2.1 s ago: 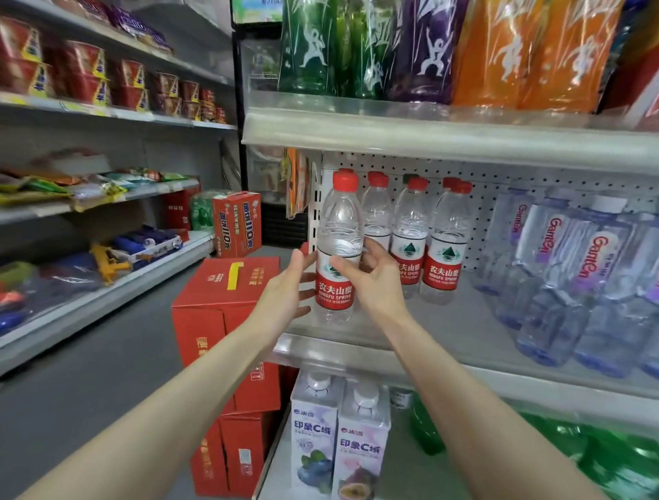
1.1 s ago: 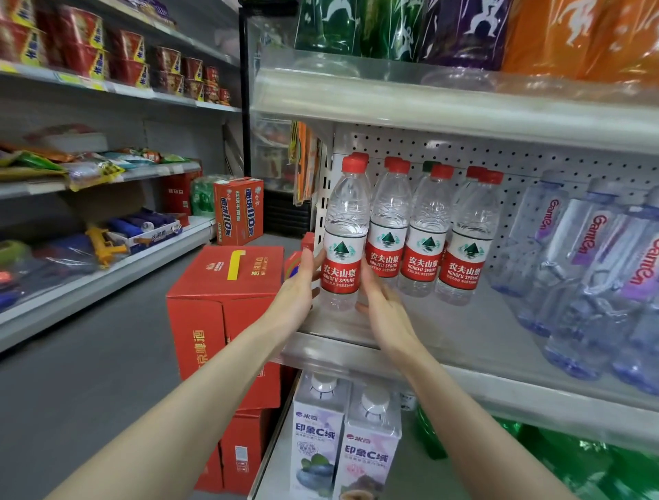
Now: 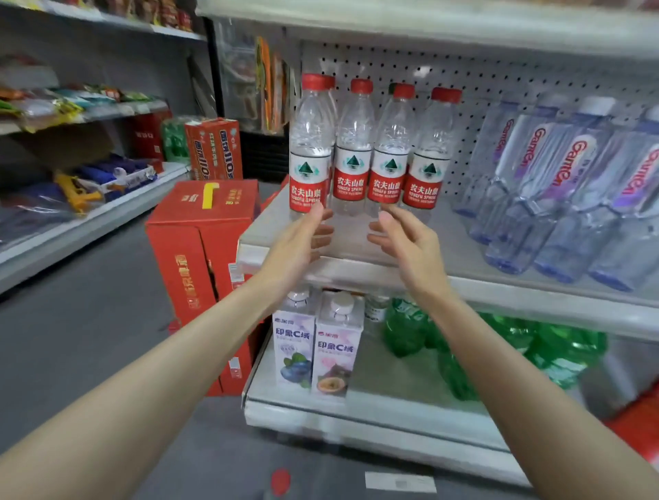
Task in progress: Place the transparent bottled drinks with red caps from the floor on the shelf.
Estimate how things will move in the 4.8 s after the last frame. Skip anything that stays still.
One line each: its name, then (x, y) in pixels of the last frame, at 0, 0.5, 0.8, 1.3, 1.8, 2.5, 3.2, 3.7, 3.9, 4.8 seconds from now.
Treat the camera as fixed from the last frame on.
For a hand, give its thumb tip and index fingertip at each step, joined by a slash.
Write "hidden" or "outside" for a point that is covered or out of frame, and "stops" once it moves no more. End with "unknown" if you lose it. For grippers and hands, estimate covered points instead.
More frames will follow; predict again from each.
clear water bottle with red cap and red label: hidden outside outside outside outside (433, 370) (389, 179) (358, 165) stops
left hand: (320, 201)/(338, 207) (407, 355)/(414, 352) (433, 454)/(430, 444) outside outside (434, 425)/(412, 368) (406, 224)/(383, 187) (376, 201)/(350, 171) (374, 200)/(352, 172) (331, 166)/(343, 167)
right hand: (379, 215)/(378, 205) (457, 369)/(453, 358) (467, 472)/(464, 453) outside outside (440, 303)/(450, 306) (407, 159)/(420, 134) (365, 139)/(380, 114) (367, 139)/(379, 116) (388, 173)/(365, 174)

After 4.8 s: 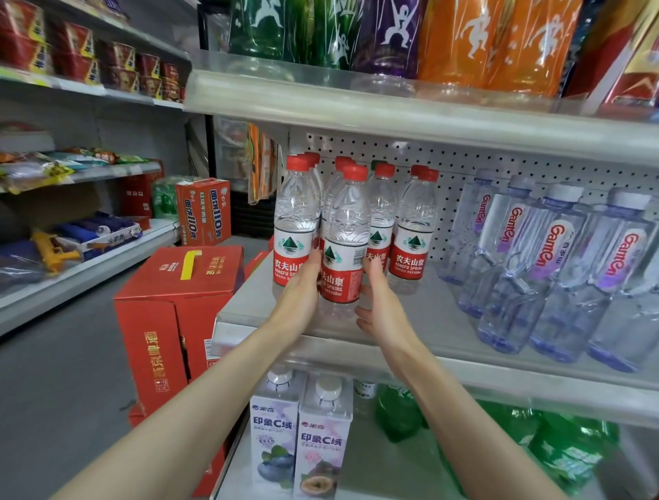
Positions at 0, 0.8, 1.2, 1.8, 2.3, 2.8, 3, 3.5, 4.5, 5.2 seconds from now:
clear water bottle with red cap and red label: (345, 242) (338, 234) (339, 233) (342, 233) (344, 234) (335, 228) stops
clear water bottle with red cap and red label: outside outside outside outside outside outside outside outside outside (388, 433)
left hand: (316, 246)/(330, 244) (310, 247)/(327, 246) (310, 247)/(326, 250) (279, 247)/(295, 244) (281, 245)/(305, 262) (324, 282)/(323, 270) (342, 341)/(342, 322) outside outside (399, 305)/(406, 300)
right hand: (374, 255)/(352, 253) (367, 248)/(348, 249) (363, 245)/(345, 253) (358, 253)/(347, 253) (356, 252)/(348, 255) (381, 276)/(376, 270) (394, 328)/(390, 314) outside outside (384, 401)/(379, 338)

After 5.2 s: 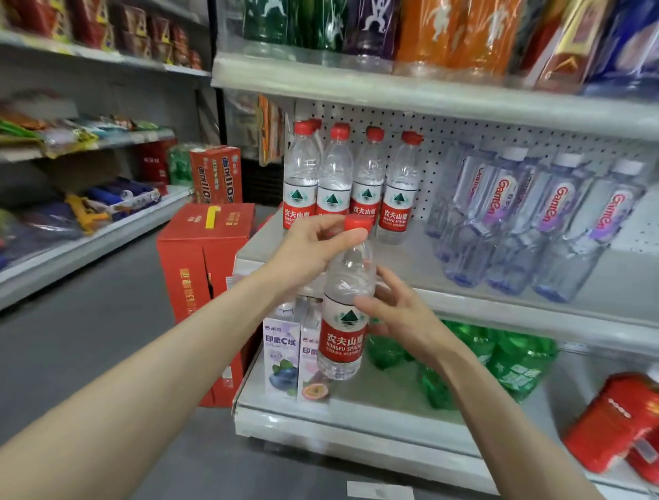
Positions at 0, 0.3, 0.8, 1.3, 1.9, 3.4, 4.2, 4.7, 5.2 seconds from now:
clear water bottle with red cap and red label: (347, 299) (376, 242) (381, 204) (375, 202) (372, 200) (368, 194) stops
left hand: (364, 230)/(370, 228) (384, 170)/(387, 163) (352, 208)/(363, 204) (347, 201)/(360, 204) (344, 206)/(357, 209) (357, 210)/(358, 213) (445, 364)/(440, 344) (511, 492)/(499, 469) outside
right hand: (353, 297)/(354, 260) (379, 237)/(387, 204) (380, 204)/(401, 181) (372, 200)/(391, 179) (383, 210)/(380, 211) (386, 212)/(384, 214) (480, 366)/(478, 355) outside outside

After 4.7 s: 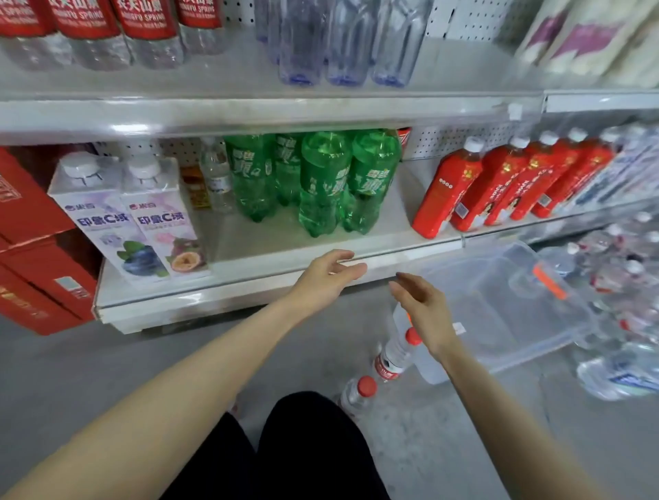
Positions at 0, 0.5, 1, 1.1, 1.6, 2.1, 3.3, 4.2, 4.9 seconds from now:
clear water bottle with red cap and red label: (396, 355) (398, 354) (385, 344) (373, 328) (286, 208) (158, 25) outside outside outside
left hand: (365, 264)/(357, 253) (369, 294)/(363, 285) (343, 285)/(338, 276) (339, 281)/(333, 272) (282, 248)/(259, 210) (203, 108)/(172, 48) (187, 1)/outside outside outside
right hand: (391, 286)/(393, 273) (405, 337)/(412, 322) (389, 324)/(391, 310) (380, 304)/(383, 287) (293, 160)/(296, 130) outside outside outside outside

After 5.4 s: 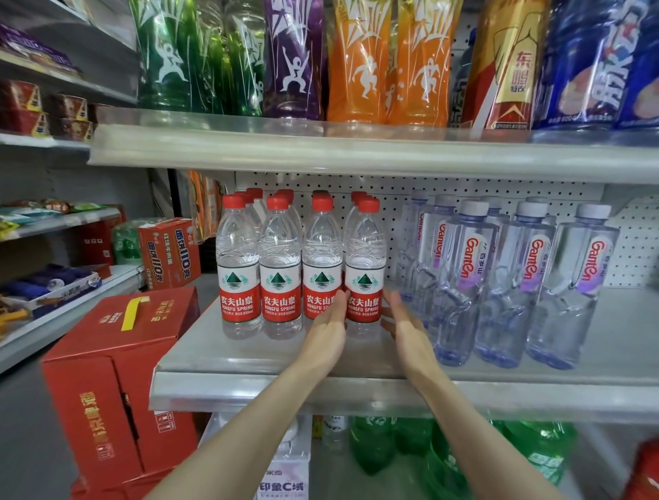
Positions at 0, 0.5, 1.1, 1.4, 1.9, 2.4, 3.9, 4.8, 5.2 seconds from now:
clear water bottle with red cap and red label: hidden hidden outside outside outside outside (199, 277) (201, 282) (196, 286)
left hand: (346, 285)/(352, 284) (345, 288)/(353, 289) (253, 452)/(255, 431) outside outside outside (196, 280)/(201, 254) (201, 287)/(206, 267) (195, 286)/(214, 280)
right hand: (390, 285)/(379, 285) (386, 284)/(373, 291) (310, 423)/(307, 411) outside outside outside (210, 294)/(221, 255) (205, 290)/(214, 266) (222, 291)/(221, 279)

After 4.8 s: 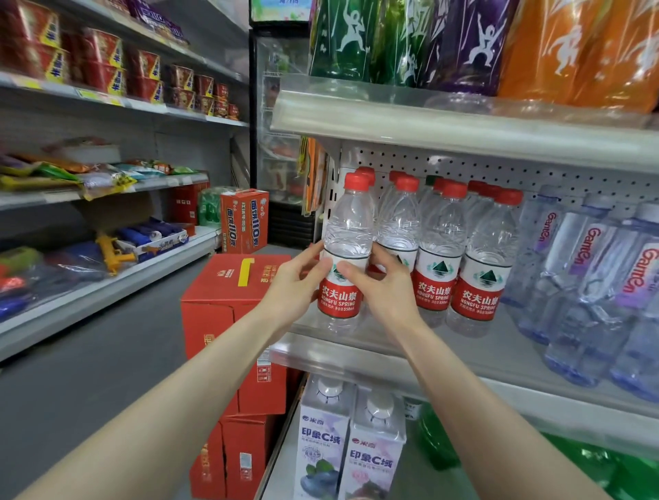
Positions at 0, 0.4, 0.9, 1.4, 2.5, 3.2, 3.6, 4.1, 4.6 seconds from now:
clear water bottle with red cap and red label: outside outside outside outside outside outside outside outside (433, 288)
left hand: (329, 258)/(329, 240) (326, 256)/(335, 254) (330, 257)/(347, 267) (334, 259)/(346, 264) (359, 418)/(355, 401) outside outside outside/(394, 498) (426, 353)/(401, 300)
right hand: (336, 262)/(344, 240) (358, 265)/(346, 254) (366, 266)/(349, 262) (365, 263)/(349, 257) (404, 426)/(399, 410) outside outside (431, 435)/(427, 421) (433, 287)/(446, 248)

